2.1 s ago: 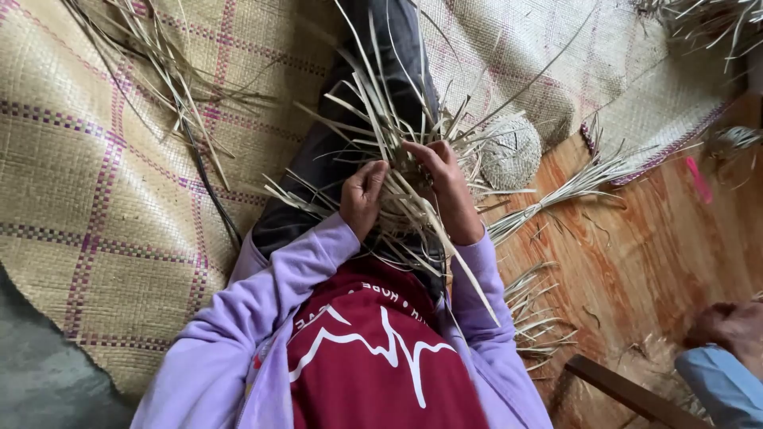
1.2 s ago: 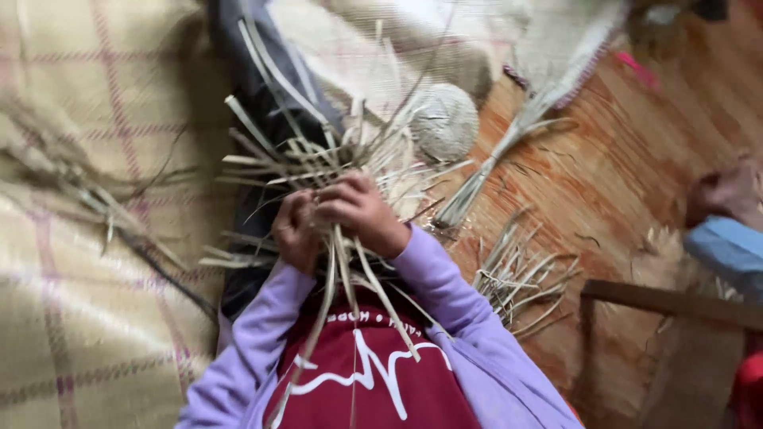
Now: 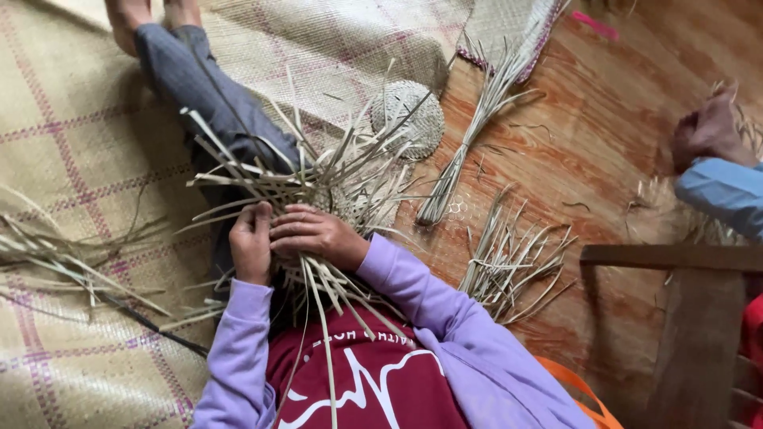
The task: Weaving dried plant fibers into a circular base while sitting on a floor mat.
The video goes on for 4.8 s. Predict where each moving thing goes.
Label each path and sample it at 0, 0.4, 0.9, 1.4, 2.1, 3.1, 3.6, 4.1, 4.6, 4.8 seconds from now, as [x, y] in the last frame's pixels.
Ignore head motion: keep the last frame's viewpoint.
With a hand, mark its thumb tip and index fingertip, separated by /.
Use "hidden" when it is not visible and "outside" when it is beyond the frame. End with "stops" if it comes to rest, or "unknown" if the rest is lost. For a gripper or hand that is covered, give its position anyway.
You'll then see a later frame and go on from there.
partly woven straw base with loose strands: [312, 214] [322, 221] [309, 242] [307, 248] [305, 250] [305, 237] [300, 215] [295, 224] [298, 230] [317, 241]
left hand: [265, 203]/[273, 214] [259, 232]/[263, 247] [242, 260]/[248, 267] [244, 262]/[251, 267] [238, 267]/[245, 264] [230, 252]/[249, 250] [247, 224]/[264, 241] [253, 227]/[267, 247] [285, 237]/[276, 255] [276, 245]/[274, 243]
right hand: [279, 252]/[276, 245] [286, 258]/[271, 256] [276, 266]/[259, 254] [274, 264]/[257, 250] [266, 265]/[250, 251] [269, 261]/[256, 250] [276, 247]/[265, 246] [274, 266]/[269, 262] [341, 212]/[317, 217] [435, 109]/[435, 100]

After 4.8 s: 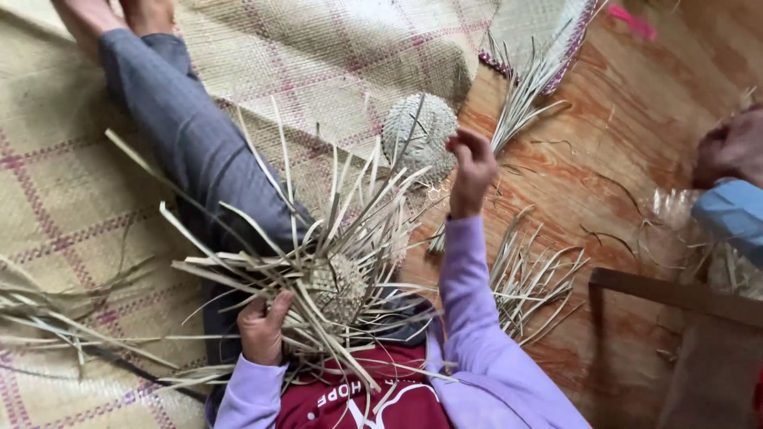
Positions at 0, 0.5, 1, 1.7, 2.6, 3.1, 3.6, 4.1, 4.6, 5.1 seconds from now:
partly woven straw base with loose strands: [331, 288] [324, 294] [321, 302] [317, 306] [320, 308] [321, 307] [317, 307] stops
left hand: [288, 298]/[287, 294] [271, 302]/[272, 302] [268, 311]/[268, 313] [265, 314]/[265, 317] [267, 313]/[269, 316] [269, 312]/[270, 323] [267, 311]/[269, 322] [267, 310]/[271, 315] [269, 309]/[274, 314] [267, 307]/[269, 305]
right hand: [459, 141]/[459, 130] [359, 209]/[351, 201] [392, 155]/[414, 129] [387, 156]/[404, 125] [390, 159]/[398, 123] [391, 159]/[398, 123] [388, 157]/[417, 119] [388, 152]/[425, 126] [400, 143]/[418, 133] [402, 143]/[414, 138]

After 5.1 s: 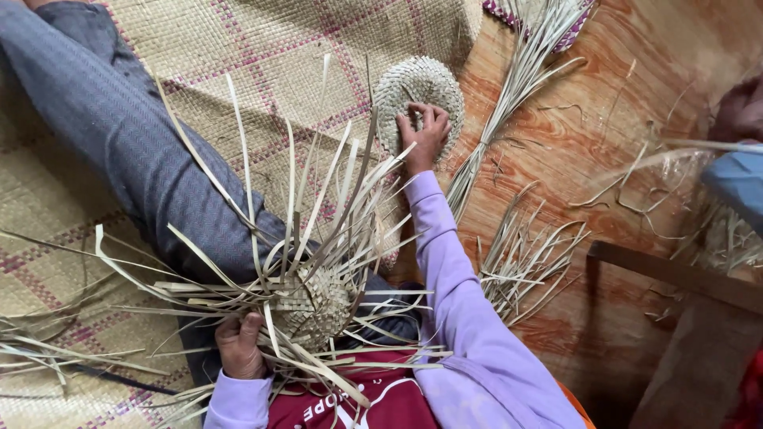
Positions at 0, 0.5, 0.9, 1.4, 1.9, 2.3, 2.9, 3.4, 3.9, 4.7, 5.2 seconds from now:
partly woven straw base with loose strands: [310, 305] [311, 301] [310, 301] [313, 301] [310, 298] [311, 297] [313, 297] [318, 289] [320, 274] [321, 279] [324, 286]
left hand: [256, 316]/[259, 311] [257, 311]/[260, 310] [257, 312]/[258, 308] [259, 312]/[264, 317] [257, 308]/[258, 303] [257, 308]/[258, 317] [260, 307]/[262, 321] [266, 299]/[269, 306] [271, 277]/[276, 280] [268, 284]/[269, 286] [273, 286]/[274, 292]
right hand: [395, 114]/[409, 108] [395, 123]/[404, 106] [402, 102]/[420, 93] [422, 100]/[431, 99] [420, 101]/[420, 82] [414, 97]/[419, 87] [408, 100]/[421, 90] [405, 101]/[424, 82] [446, 124]/[446, 115] [433, 126]/[418, 101] [419, 127]/[416, 99]

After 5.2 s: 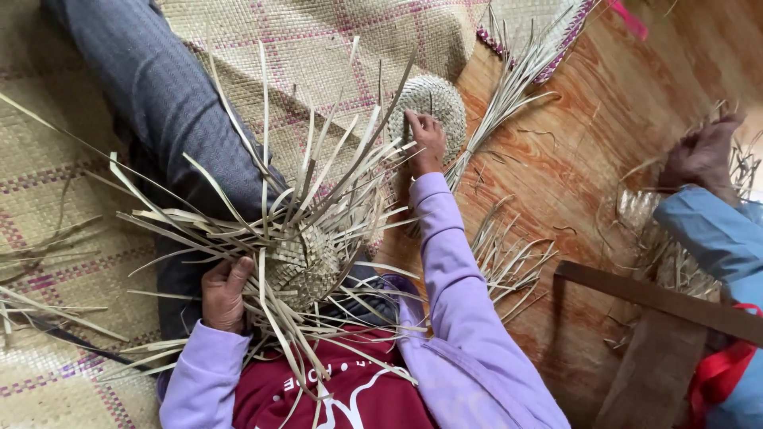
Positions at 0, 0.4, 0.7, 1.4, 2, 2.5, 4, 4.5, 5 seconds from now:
partly woven straw base with loose strands: [300, 265] [301, 262] [300, 263] [303, 263] [302, 262] [304, 256] [290, 239] [293, 250] [290, 250]
left hand: [250, 258]/[249, 264] [248, 258]/[249, 259] [250, 256]/[250, 259] [250, 256]/[250, 258] [249, 257]/[248, 255] [251, 253]/[255, 259] [238, 223]/[260, 220] [237, 228]/[252, 233] [224, 228]/[242, 231]
right hand: [404, 138]/[405, 110] [402, 139]/[402, 110] [410, 134]/[402, 108] [404, 142]/[399, 114] [404, 142]/[396, 113] [395, 144]/[394, 115] [288, 294]/[255, 214] [311, 298]/[303, 279] [327, 297]/[312, 294]

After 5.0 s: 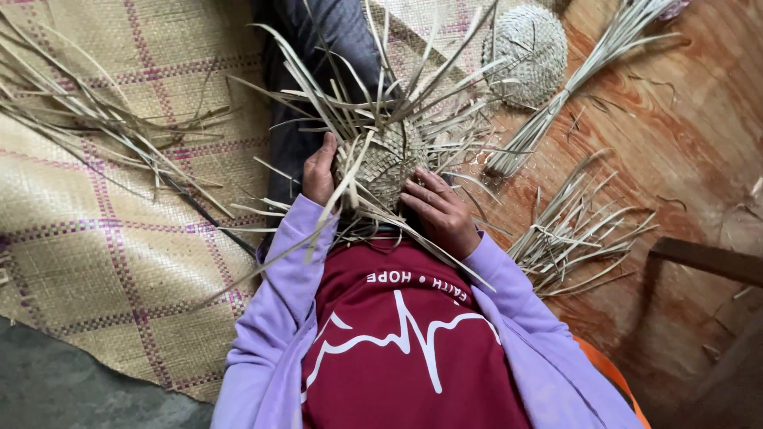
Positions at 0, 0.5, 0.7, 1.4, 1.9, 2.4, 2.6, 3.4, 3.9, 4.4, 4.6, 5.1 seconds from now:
partly woven straw base with loose strands: [383, 163] [382, 153] [378, 153] [370, 154] [380, 136] [377, 140] [364, 143] [398, 132] [396, 134] [400, 136] [405, 123] [392, 127]
left hand: [327, 140]/[341, 148] [338, 130]/[352, 149] [332, 133]/[344, 147] [320, 130]/[351, 136] [352, 93]/[354, 129] [360, 102]/[365, 106] [358, 173]/[348, 122] [327, 173]/[321, 122] [354, 161]/[355, 159] [378, 147]/[371, 126] [378, 125]/[316, 77] [191, 154]/[114, 187]
right hand: [412, 203]/[399, 197] [404, 199]/[395, 180] [396, 195]/[383, 178] [344, 108]/[341, 105] [390, 111]/[379, 114] [378, 154]/[370, 131] [384, 153]/[377, 137] [406, 137]/[407, 112] [414, 137]/[415, 110] [415, 141]/[417, 113] [421, 139]/[421, 112] [403, 144]/[408, 117]

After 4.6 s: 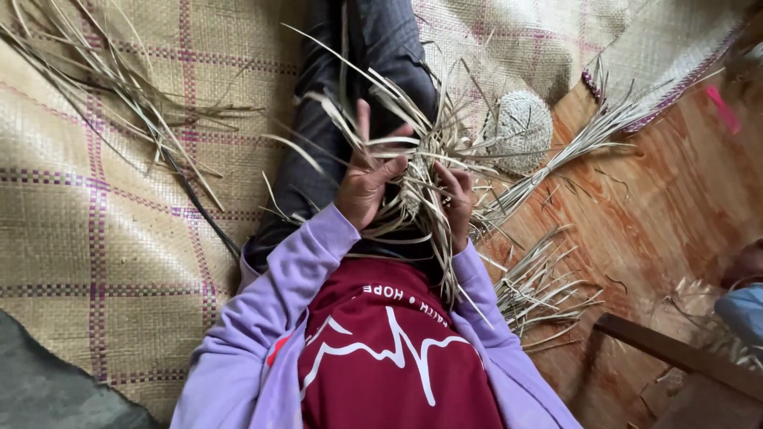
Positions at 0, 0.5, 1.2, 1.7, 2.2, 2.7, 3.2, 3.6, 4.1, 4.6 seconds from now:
partly woven straw base with loose strands: [423, 164] [410, 165] [408, 166] [399, 164] [401, 157] [398, 158] [397, 167] [395, 164] stops
left hand: [405, 160]/[359, 104] [228, 137]/[152, 146] [384, 190]/[381, 193] [373, 181]/[373, 175] [377, 181]/[372, 173] [374, 180]/[362, 170] [364, 172]/[367, 181] [365, 173]/[365, 177] [368, 191]/[370, 179] [361, 183]/[360, 181]
right hand: [428, 183]/[436, 159] [416, 183]/[427, 161] [386, 191]/[378, 190] [382, 185]/[391, 181] [379, 170]/[375, 166] [375, 179]/[372, 172] [409, 194]/[396, 183] [382, 192]/[381, 184] [372, 183]/[364, 173] [377, 182]/[380, 167]

